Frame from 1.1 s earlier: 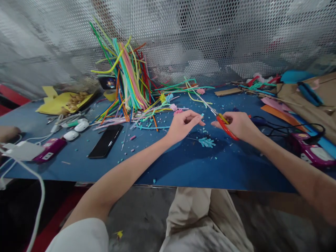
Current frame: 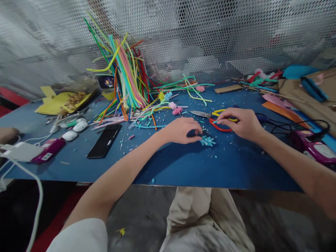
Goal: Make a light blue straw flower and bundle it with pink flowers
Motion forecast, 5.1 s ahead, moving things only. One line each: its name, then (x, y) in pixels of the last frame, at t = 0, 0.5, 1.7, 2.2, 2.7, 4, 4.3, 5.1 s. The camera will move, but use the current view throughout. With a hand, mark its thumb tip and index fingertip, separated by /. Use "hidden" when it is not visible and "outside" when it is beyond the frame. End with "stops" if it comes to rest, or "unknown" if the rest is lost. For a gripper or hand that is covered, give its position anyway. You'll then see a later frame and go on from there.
light blue pipe-cleaner flower: (207, 141) (212, 124) (199, 122) (205, 126) (205, 125) (202, 125) (203, 131) (205, 126)
short light blue pipe-cleaner piece: (232, 120) (226, 114) (217, 123) (218, 122) (213, 124) (215, 141) stops
dark blue hot glue gun: (255, 117) (255, 117) (255, 117) (255, 117) (255, 117) (255, 117) (242, 115) (225, 118)
left hand: (202, 140)/(202, 137) (202, 125)/(207, 124) (189, 124)/(192, 120) (193, 127)/(196, 123) (194, 127)/(197, 123) (190, 125)/(196, 122) (192, 130)/(198, 126) (194, 130)/(195, 128)
right hand: (219, 121)/(217, 122) (229, 115)/(227, 115) (223, 124)/(218, 123) (224, 122)/(222, 121) (216, 129)/(215, 130) (249, 114)/(247, 107) (248, 117)/(247, 110) (216, 127)/(226, 125)

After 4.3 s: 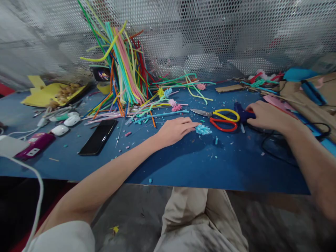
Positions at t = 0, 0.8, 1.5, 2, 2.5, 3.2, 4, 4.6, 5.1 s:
light blue pipe-cleaner flower: (203, 130) (206, 125) (202, 123) (200, 121) (201, 123) (201, 123) (197, 117) (200, 119) (201, 122)
short light blue pipe-cleaner piece: (216, 141) (216, 141) (216, 141) (216, 141) (216, 141) (216, 141) (216, 141) (216, 141) (233, 122)
dark blue hot glue gun: (245, 115) (238, 116) (236, 115) (242, 122) (238, 125) (238, 125) (253, 99) (251, 111) (251, 111)
left hand: (192, 129)/(199, 125) (195, 128)/(195, 127) (194, 127)/(195, 122) (191, 124)/(192, 118) (192, 125)/(193, 119) (192, 125)/(193, 120) (191, 120)/(188, 117) (192, 123)/(191, 119) (192, 125)/(193, 120)
right hand: (248, 118)/(247, 111) (218, 127)/(228, 125) (228, 125)/(230, 126) (242, 133)/(240, 130) (236, 133)/(239, 134) (234, 134)/(245, 134) (240, 106)/(251, 107) (221, 138)/(217, 137) (222, 126)/(218, 127)

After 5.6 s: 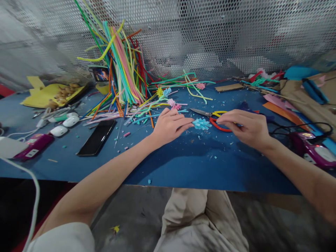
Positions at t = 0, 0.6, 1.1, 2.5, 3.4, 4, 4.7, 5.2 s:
short light blue pipe-cleaner piece: (237, 125) (219, 121) (213, 123) (211, 125) (213, 126) (215, 125) stops
left hand: (192, 126)/(192, 121) (193, 127)/(193, 122) (193, 127)/(193, 123) (193, 128)/(194, 123) (190, 126)/(198, 120) stops
right hand: (226, 124)/(218, 124) (221, 123)/(219, 121) (219, 124)/(219, 115) (220, 135)/(216, 129) (223, 129)/(221, 126) (222, 130)/(226, 133) (220, 131)/(225, 133) (222, 129)/(226, 128)

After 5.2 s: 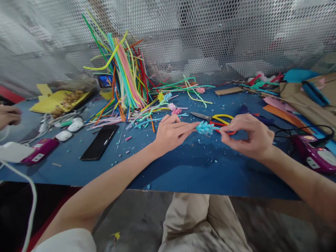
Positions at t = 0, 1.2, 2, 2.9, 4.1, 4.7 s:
scissors with red and yellow handles: (212, 119) (212, 119) (212, 119) (212, 119) (214, 118) (227, 108)
light blue pipe-cleaner flower: (205, 128) (206, 128) (207, 130) (206, 130) (203, 124) (195, 115)
left hand: (194, 130)/(198, 124) (195, 131)/(198, 124) (196, 132)/(198, 127) (195, 132)/(200, 126) (193, 127)/(194, 123) (184, 118)/(184, 119)
right hand: (222, 132)/(225, 132) (220, 133)/(225, 131) (221, 133)/(232, 129) (220, 134)/(229, 128) (219, 124)/(220, 121) (221, 121)/(225, 114)

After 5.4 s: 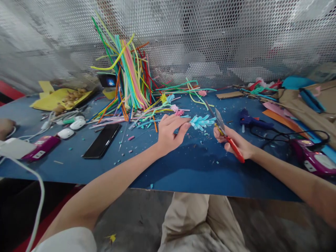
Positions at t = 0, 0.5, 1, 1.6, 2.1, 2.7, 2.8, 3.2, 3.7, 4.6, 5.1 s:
scissors with red and yellow handles: (223, 132) (222, 133) (222, 131) (219, 113) (213, 118) stops
light blue pipe-cleaner flower: (201, 122) (202, 123) (202, 124) (205, 126) (207, 126) (208, 126) (206, 124) (202, 124) (201, 127) (203, 128) (203, 131)
left hand: (189, 124)/(191, 123) (190, 124)/(192, 123) (190, 126)/(192, 124) (193, 126)/(195, 122) (196, 128)/(196, 127) (197, 127)/(197, 128) (195, 126)/(196, 127) (194, 125)/(193, 128) (191, 125)/(191, 127) (194, 128)/(194, 131) (198, 135)/(197, 129)
right hand: (221, 147)/(219, 139) (221, 148)/(222, 141) (217, 150)/(222, 140) (218, 126)/(221, 119) (223, 131)/(220, 127) (229, 131)/(226, 131) (237, 131)/(234, 132) (235, 133)/(233, 131) (220, 131)/(217, 132) (216, 133)/(212, 130) (214, 134)/(210, 133)

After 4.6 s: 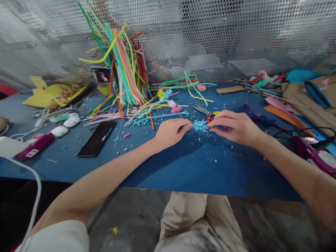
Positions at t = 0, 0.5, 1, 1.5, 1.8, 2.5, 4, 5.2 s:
left hand: (192, 126)/(191, 128) (196, 132)/(195, 126) (194, 132)/(195, 127) (194, 132)/(195, 127) (194, 130)/(194, 126) (193, 133)/(198, 125) (192, 127)/(192, 125) (190, 127)/(192, 123)
right hand: (214, 130)/(210, 127) (212, 132)/(208, 131) (212, 133)/(209, 132) (213, 131)/(209, 129) (214, 130)/(211, 127) (214, 129)/(215, 131) (213, 127)/(215, 125) (212, 128)/(217, 129)

